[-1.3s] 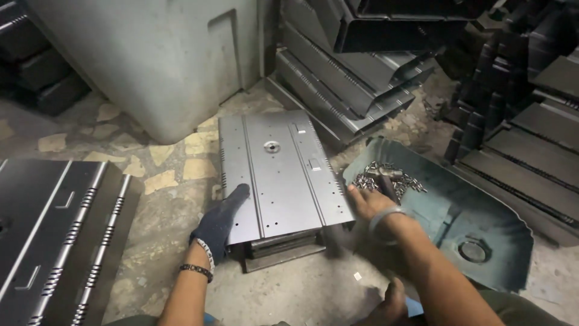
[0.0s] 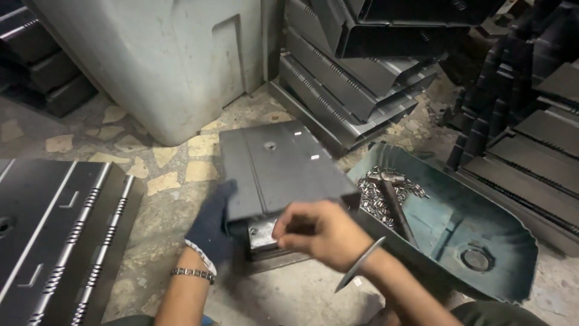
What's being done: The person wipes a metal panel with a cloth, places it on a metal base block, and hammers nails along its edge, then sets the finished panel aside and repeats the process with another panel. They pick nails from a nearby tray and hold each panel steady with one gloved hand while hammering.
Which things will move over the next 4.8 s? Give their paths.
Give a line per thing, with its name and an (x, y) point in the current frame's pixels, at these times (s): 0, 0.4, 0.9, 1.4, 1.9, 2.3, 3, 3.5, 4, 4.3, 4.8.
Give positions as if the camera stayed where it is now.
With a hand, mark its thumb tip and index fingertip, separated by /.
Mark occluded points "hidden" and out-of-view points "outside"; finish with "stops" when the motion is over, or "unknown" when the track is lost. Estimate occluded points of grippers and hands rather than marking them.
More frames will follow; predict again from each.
silver sheet metal panel: (281, 168) (278, 161) (279, 160) (277, 161) (276, 171) (276, 176) (275, 172) (275, 154) stops
small metal nail: (276, 240) (254, 222) (252, 214) hidden hidden hidden hidden hidden hidden hidden hidden
left hand: (235, 186)/(240, 187) (218, 173)/(223, 179) (217, 175)/(225, 180) (221, 178)/(229, 178) (235, 229)/(241, 189) (229, 228)/(229, 194) (245, 188)/(239, 200) (249, 181)/(227, 187) (251, 180)/(213, 192) (250, 179)/(217, 190) (250, 182)/(221, 191)
right hand: (284, 241)/(280, 235) (267, 225)/(268, 217) (260, 226)/(263, 217) (282, 215)/(290, 194) (317, 194)/(313, 223) (341, 170)/(347, 185) (325, 177)/(341, 190) (323, 176)/(323, 177) (321, 178)/(323, 181) (320, 179)/(324, 182) (321, 179)/(332, 184)

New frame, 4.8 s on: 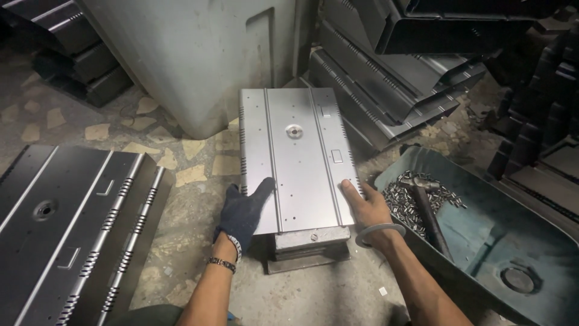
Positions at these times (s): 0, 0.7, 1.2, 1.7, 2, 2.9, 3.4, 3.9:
hammer with dark handle: (426, 210) (420, 210) (356, 186) (316, 242) (410, 199) (332, 219) (338, 249) (424, 204)
left hand: (273, 182)/(243, 190) (278, 191)/(261, 187) (278, 186)/(252, 183) stops
right hand: (345, 183)/(357, 188) (418, 224)/(439, 217) (356, 214)/(359, 222) (326, 266)/(345, 260) (353, 252)/(366, 242) (344, 265)/(354, 247) (350, 281)/(369, 252) (432, 208)/(441, 204)

